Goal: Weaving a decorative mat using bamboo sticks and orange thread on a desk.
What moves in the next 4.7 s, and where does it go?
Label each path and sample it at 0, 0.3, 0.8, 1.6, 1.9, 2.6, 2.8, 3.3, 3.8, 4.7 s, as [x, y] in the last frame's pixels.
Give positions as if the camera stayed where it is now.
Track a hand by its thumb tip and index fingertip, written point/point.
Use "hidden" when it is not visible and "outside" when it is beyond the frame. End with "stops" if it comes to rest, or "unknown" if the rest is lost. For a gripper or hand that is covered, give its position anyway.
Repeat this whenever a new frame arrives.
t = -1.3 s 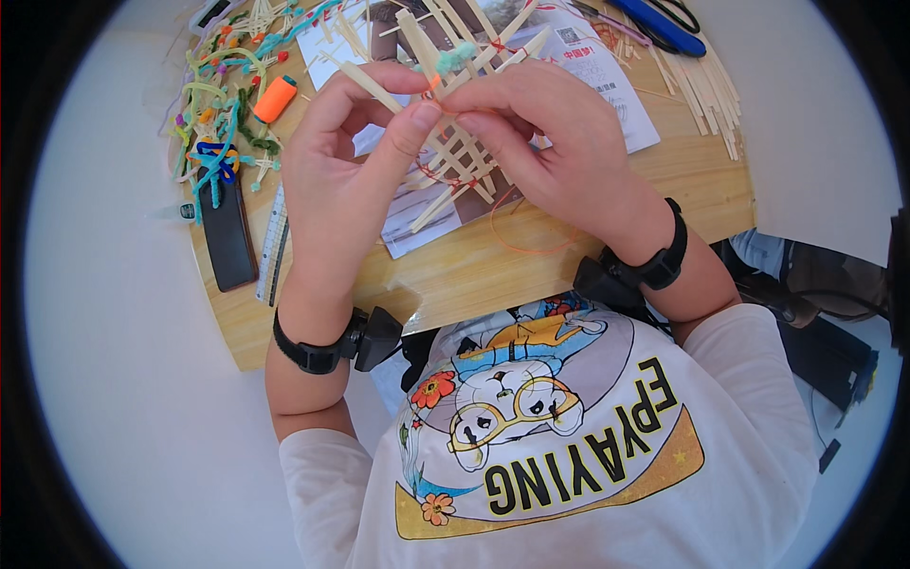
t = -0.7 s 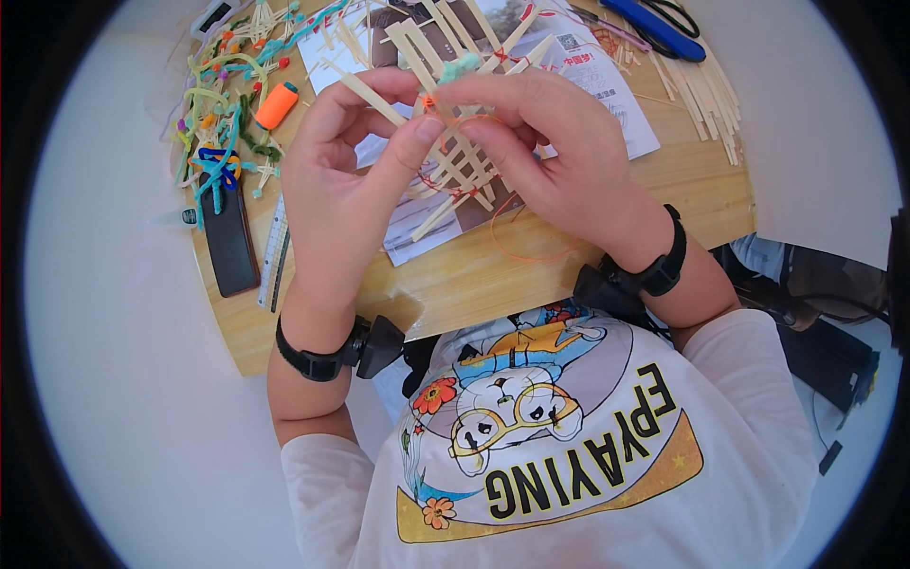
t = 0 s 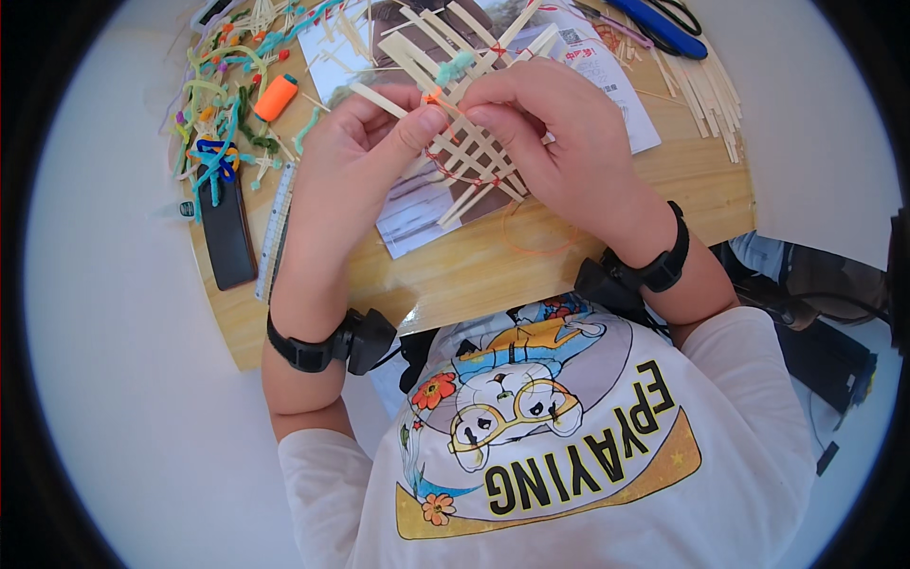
woven bamboo stick mat: [458, 117] [452, 97] [449, 94] [443, 85] [451, 83] [464, 120] [470, 123] [470, 123] [457, 127] [448, 101]
orange thread strand: [505, 216] [509, 222] [504, 221] [462, 149] [515, 187] [511, 198] [510, 202] [513, 204] [513, 210] [513, 214]
left hand: [439, 116]/[426, 99] [431, 102]/[413, 91] [424, 98]/[418, 106] [417, 110]/[404, 100] [437, 117]/[416, 91] [452, 120]/[429, 86] [460, 128]/[434, 94] [455, 122]/[441, 91] [436, 113]/[435, 91] [430, 119]/[417, 115]
right hand: [475, 121]/[474, 105] [459, 151]/[454, 135] [468, 150]/[448, 142] [476, 125]/[450, 115] [464, 124]/[457, 114] [477, 118]/[472, 92] [475, 113]/[470, 94] [473, 115]/[477, 102] [466, 118]/[469, 104] [466, 140]/[463, 125]

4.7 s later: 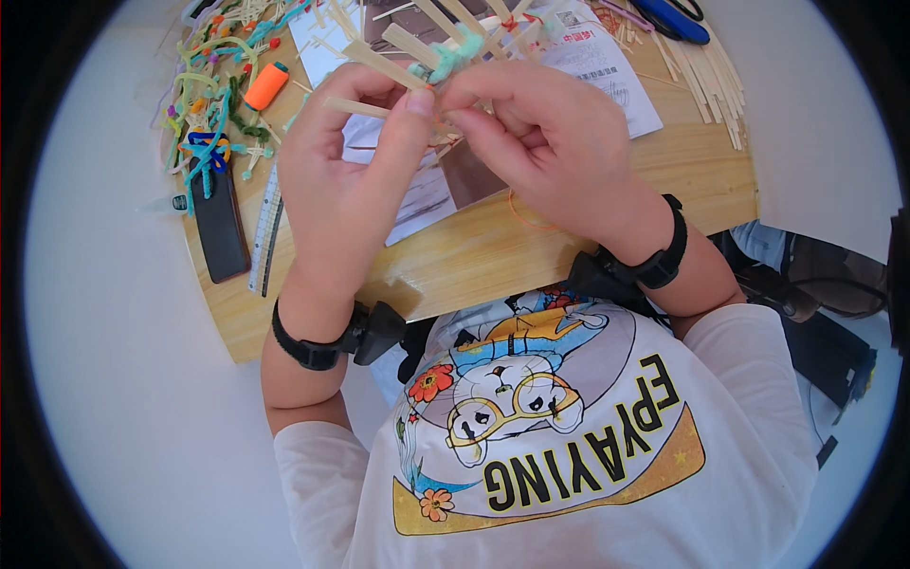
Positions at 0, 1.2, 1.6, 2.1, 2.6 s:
woven bamboo stick mat: [441, 83] [395, 49] [385, 40] [427, 79] [425, 91]
orange thread strand: [510, 199] [506, 127] [625, 56] [702, 71] hidden
left hand: [422, 102]/[409, 98] [397, 98]/[386, 72] [366, 88]/[361, 62] [411, 136]/[422, 115] [420, 162]/[430, 136]
right hand: [460, 122]/[457, 107] [500, 92]/[502, 77] [714, 70]/[696, 70] unknown

